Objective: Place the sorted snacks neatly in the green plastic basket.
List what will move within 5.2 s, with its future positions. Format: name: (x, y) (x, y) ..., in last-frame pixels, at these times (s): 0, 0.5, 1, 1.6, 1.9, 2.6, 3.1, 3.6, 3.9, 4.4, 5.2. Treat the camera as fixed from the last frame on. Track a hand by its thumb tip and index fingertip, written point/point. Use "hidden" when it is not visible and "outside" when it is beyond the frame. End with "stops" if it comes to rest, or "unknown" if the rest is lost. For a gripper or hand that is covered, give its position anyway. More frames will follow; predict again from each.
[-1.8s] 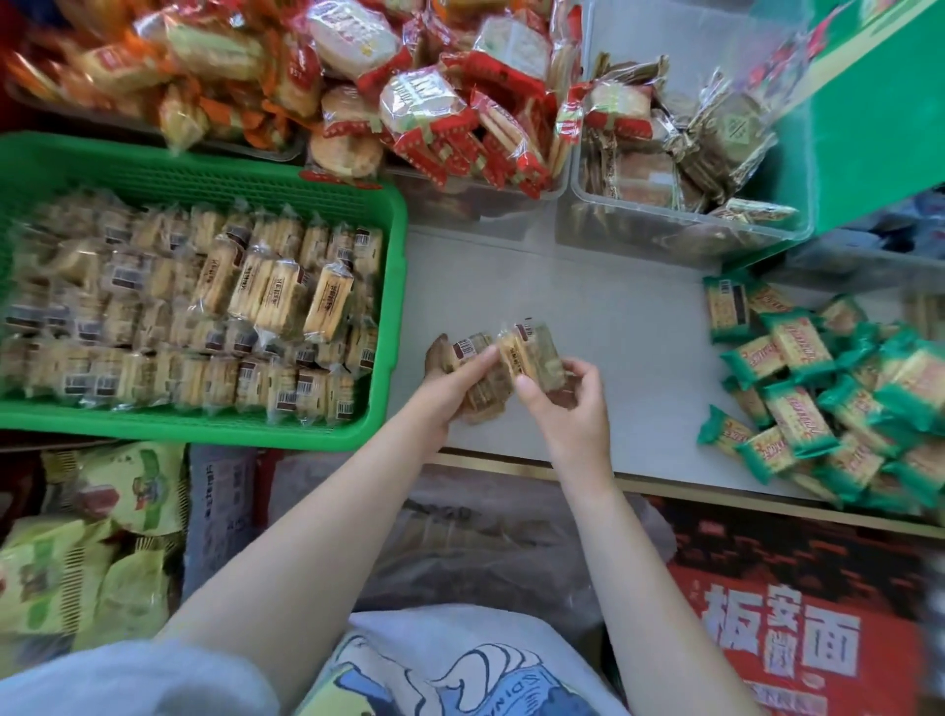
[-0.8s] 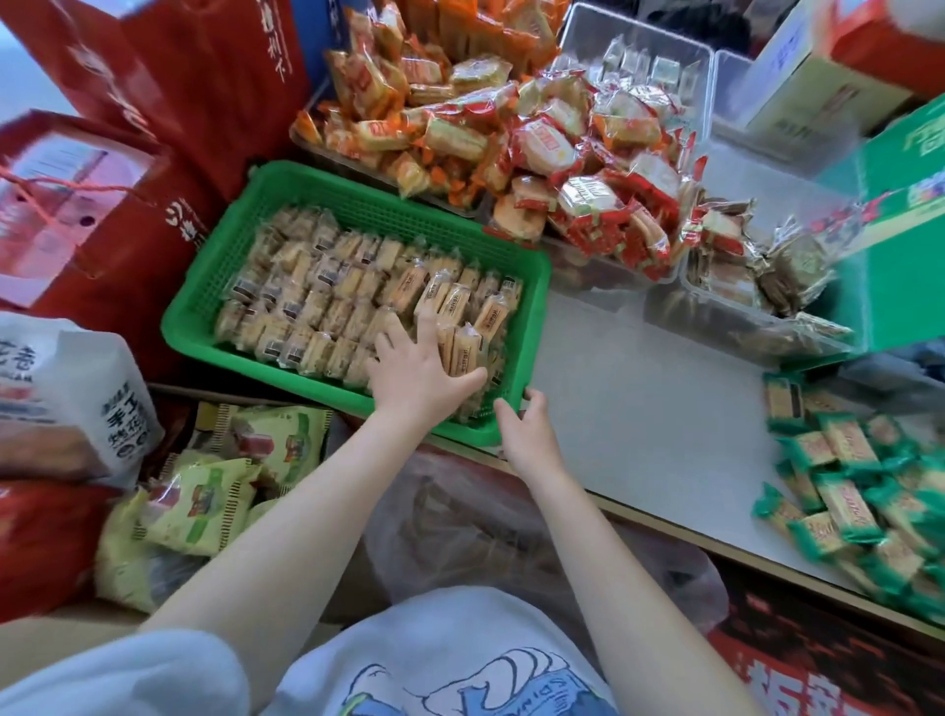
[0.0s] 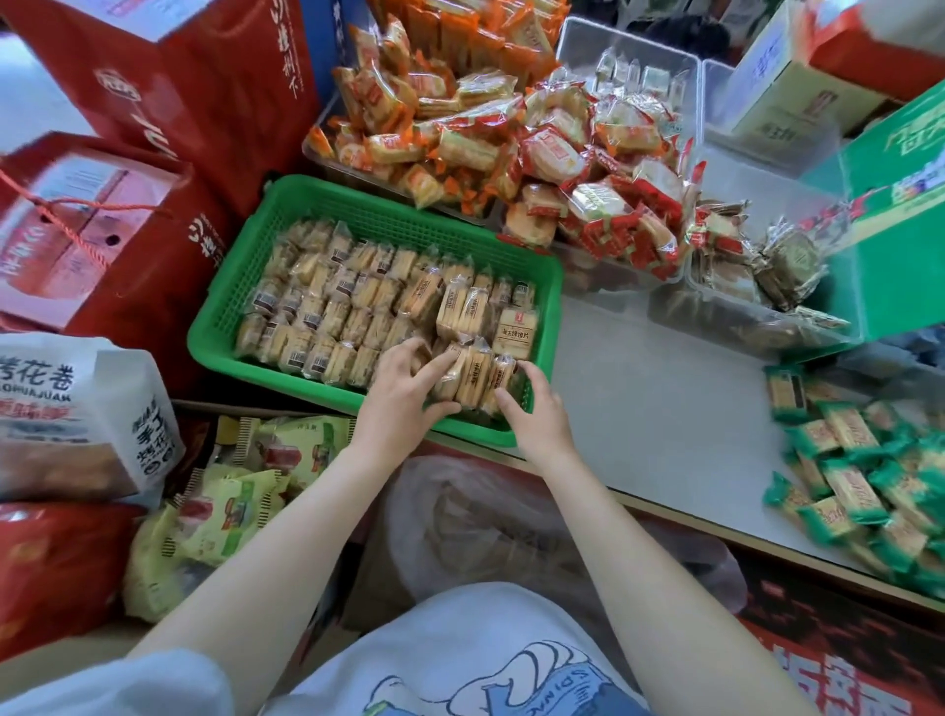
bunch of clear-wrapped biscuits: (475, 378) (456, 378) (504, 428) hidden hidden hidden hidden hidden hidden hidden hidden
left hand: (452, 410)/(449, 358) (444, 418)/(437, 368) (611, 625)/(585, 603) outside outside outside outside outside/(928, 562) outside/(928, 561) outside outside
right hand: (499, 386)/(519, 358) (499, 384)/(517, 358) (713, 674)/(701, 674) outside outside outside outside outside outside outside outside

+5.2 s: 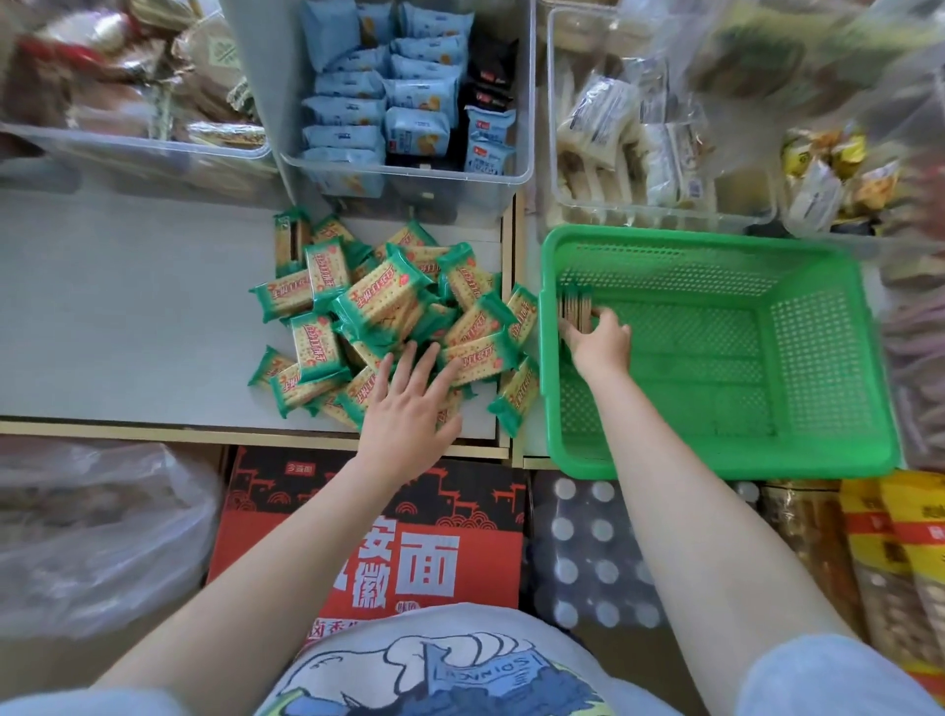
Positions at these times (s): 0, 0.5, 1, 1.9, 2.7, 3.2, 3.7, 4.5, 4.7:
green-edged cracker packet: (588, 316) (609, 332) stops
small stack of green-edged cracker packets: hidden (517, 390) (514, 399) (308, 477) (348, 473) (376, 467) (476, 461) (581, 395) (581, 395)
left hand: (460, 406)/(455, 355) (411, 415)/(400, 395) (400, 453)/(390, 408) (276, 445)/(319, 445) (335, 429)/(363, 439) (340, 416)/(389, 431) (480, 416)/(509, 426) (447, 467)/(438, 436) (445, 465)/(439, 436)
right hand: (555, 314)/(597, 316) (484, 410)/(480, 419) (503, 402)/(491, 414) (413, 427)/(421, 426) (474, 387)/(522, 400) (530, 432)/(531, 433) (487, 459)/(528, 420) (555, 390)/(601, 380) (558, 388)/(609, 376)

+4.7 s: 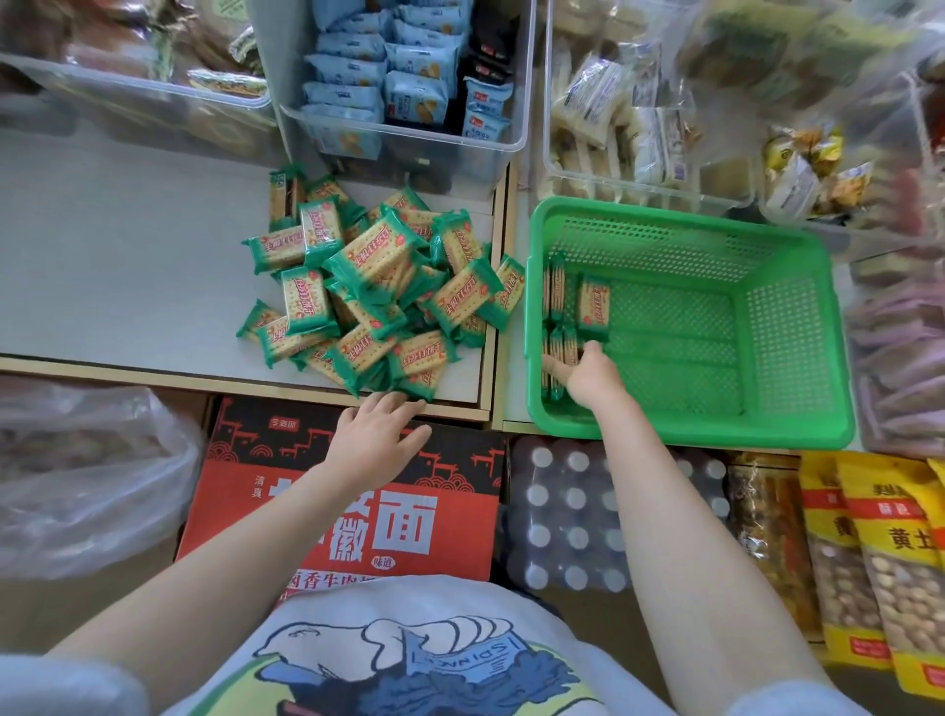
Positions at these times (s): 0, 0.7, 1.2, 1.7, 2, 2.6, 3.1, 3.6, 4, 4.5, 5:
stack of green-edged cracker packets: hidden (421, 357) (426, 363) (463, 410) (446, 402) (338, 396) (292, 396) (310, 396) (312, 396) (357, 378) (496, 404)
left hand: (427, 420)/(422, 395) (350, 372)/(339, 343) (366, 363)/(343, 352) (392, 417)/(378, 399) (420, 430)/(425, 396) (353, 366)/(367, 364) (279, 365)/(309, 370) (302, 368)/(321, 372) (306, 369)/(325, 371) (314, 355)/(356, 368) (493, 361)/(521, 377)
right hand: (540, 353)/(589, 347) (428, 343)/(459, 356) (414, 350)/(437, 367) (473, 401)/(460, 399) (476, 398)/(458, 393) (357, 378)/(359, 380) (377, 329)/(404, 322) (410, 321)/(415, 328) (367, 334)/(392, 319) (370, 373)/(359, 357) (485, 397)/(489, 359)

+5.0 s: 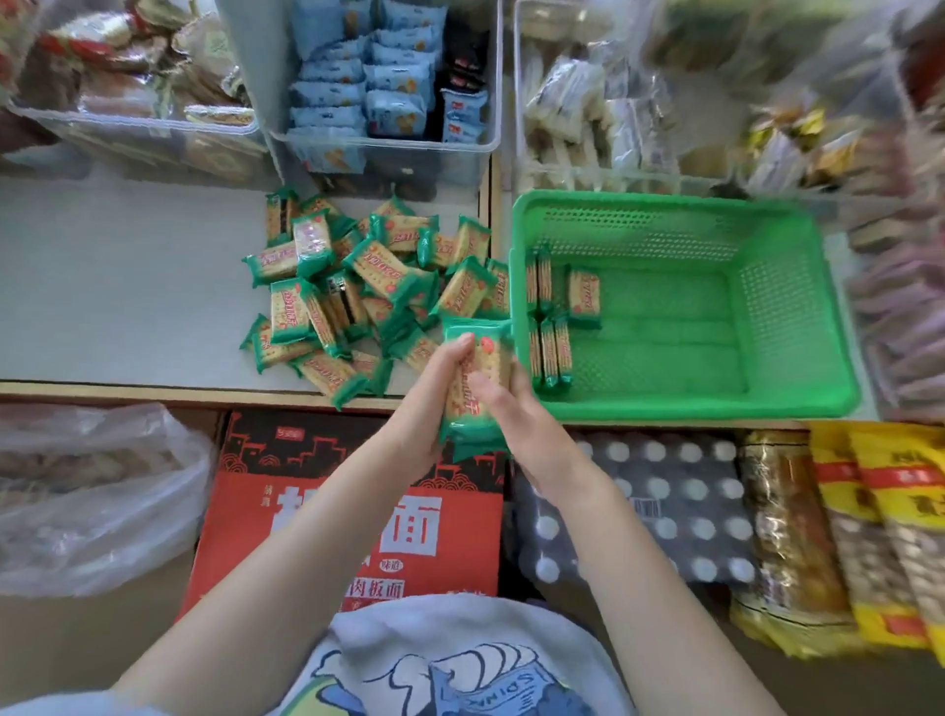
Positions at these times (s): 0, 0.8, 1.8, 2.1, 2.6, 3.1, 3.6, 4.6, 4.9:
stack of green-edged cracker packets: (477, 384) (597, 349) stops
stack of green-edged cracker packets: hidden (426, 358) (426, 358) (428, 361) (313, 432) (329, 413) (363, 400) (263, 438) (317, 388)
left hand: (471, 344)/(502, 358) (522, 334)/(513, 333) (407, 382)/(411, 384) (338, 414)/(345, 415) (315, 405)/(322, 401) (324, 387)/(339, 385) (329, 374)/(366, 380) (230, 399)/(273, 405) (276, 353)/(333, 360)
right hand: (462, 374)/(471, 344) (576, 342)/(647, 320) (448, 352)/(444, 354) (423, 383)/(452, 359) (384, 376)/(392, 374) (339, 358)/(385, 346) (373, 388)/(383, 384) (321, 346)/(333, 352) (309, 355)/(319, 354)

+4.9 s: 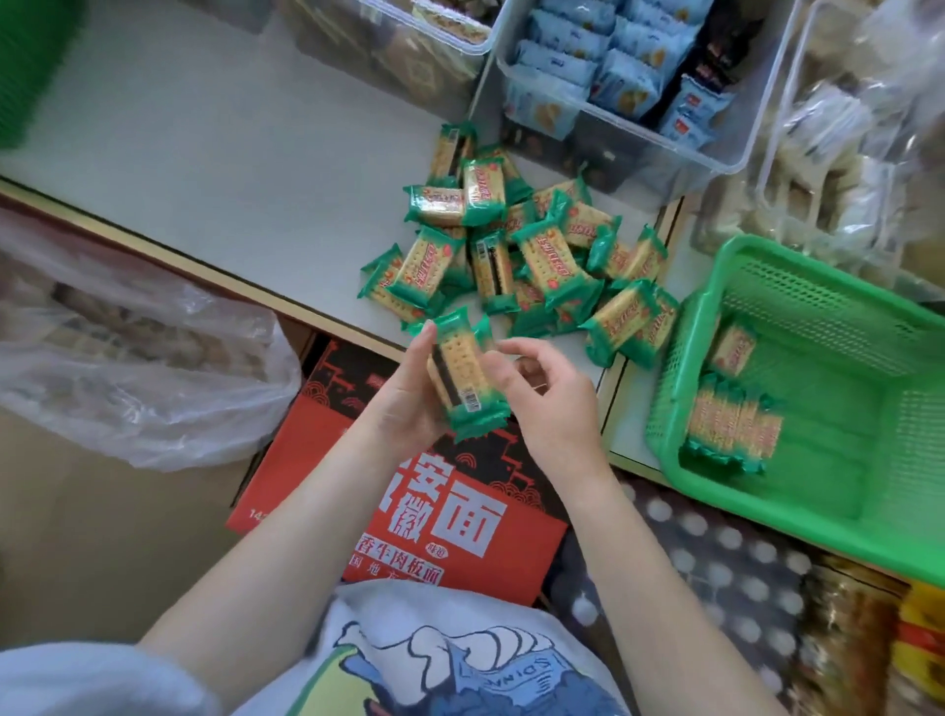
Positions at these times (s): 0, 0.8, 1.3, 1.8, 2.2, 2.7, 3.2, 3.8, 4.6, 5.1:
green-edged cracker packet: (732, 350) (732, 350) (732, 350) (746, 350) (709, 343) (728, 340) (738, 341) stops
stack of green-edged cracker packets: (464, 376) (451, 357) (611, 376) (651, 346) (639, 346) (662, 327) (813, 353) (750, 346) (750, 347) (768, 345)
left hand: (439, 326)/(476, 344) (464, 321)/(455, 325) (657, 339)/(649, 345) (716, 314)/(656, 302) (691, 313)/(645, 305) (720, 289)/(679, 293) (829, 296)/(788, 262) (712, 342)/(686, 325) (707, 341)/(688, 341) (702, 337)/(686, 350)
right hand: (490, 351)/(493, 350) (542, 267)/(559, 269) (639, 356)/(666, 340) (760, 333)/(782, 338) (716, 326)/(725, 365) (761, 325)/(749, 334) (843, 340)/(867, 335) (767, 320)/(810, 354) (749, 329)/(810, 337) (766, 327)/(809, 328)

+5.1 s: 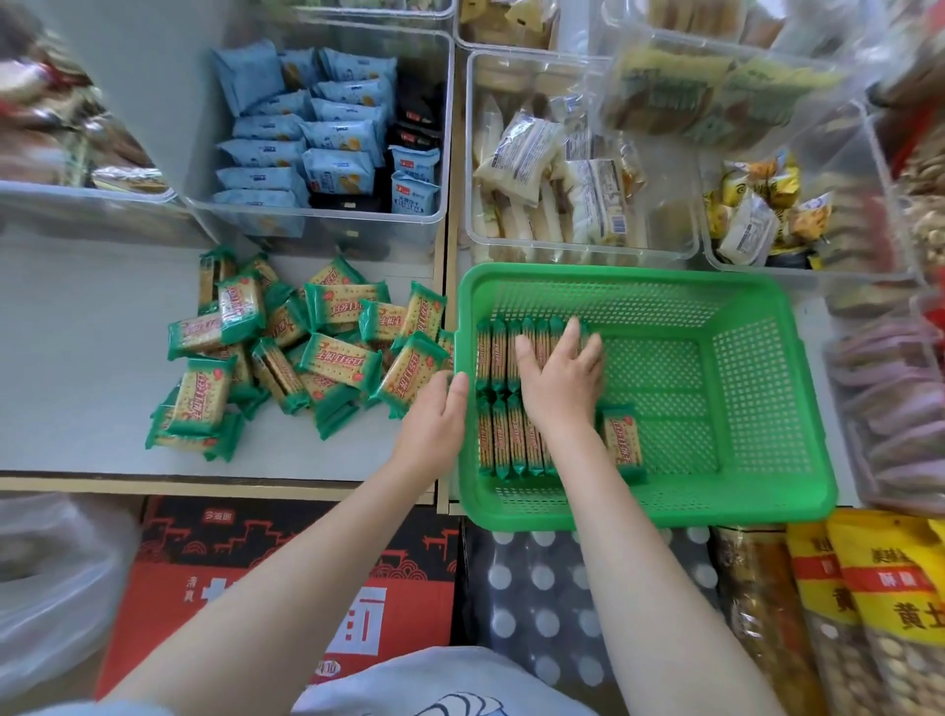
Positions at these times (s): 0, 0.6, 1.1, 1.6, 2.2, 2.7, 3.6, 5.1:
small stack of green-edged cracker packets: (411, 372) (394, 360) (275, 493) (284, 505) (386, 509) (604, 489) (634, 427) (602, 464)
left hand: (461, 372)/(465, 385) (266, 480)/(299, 488) (286, 459)/(304, 462) (277, 459)/(310, 479) (401, 480)/(395, 450) (601, 428)/(596, 429) (526, 436)/(490, 389) (304, 482)/(325, 484)
right hand: (524, 338)/(574, 322) (371, 382)/(424, 338) (376, 404)/(435, 351) (406, 414)/(420, 396) (375, 538)/(407, 478) (580, 485)/(629, 425) (619, 413)/(619, 407) (366, 417)/(384, 422)

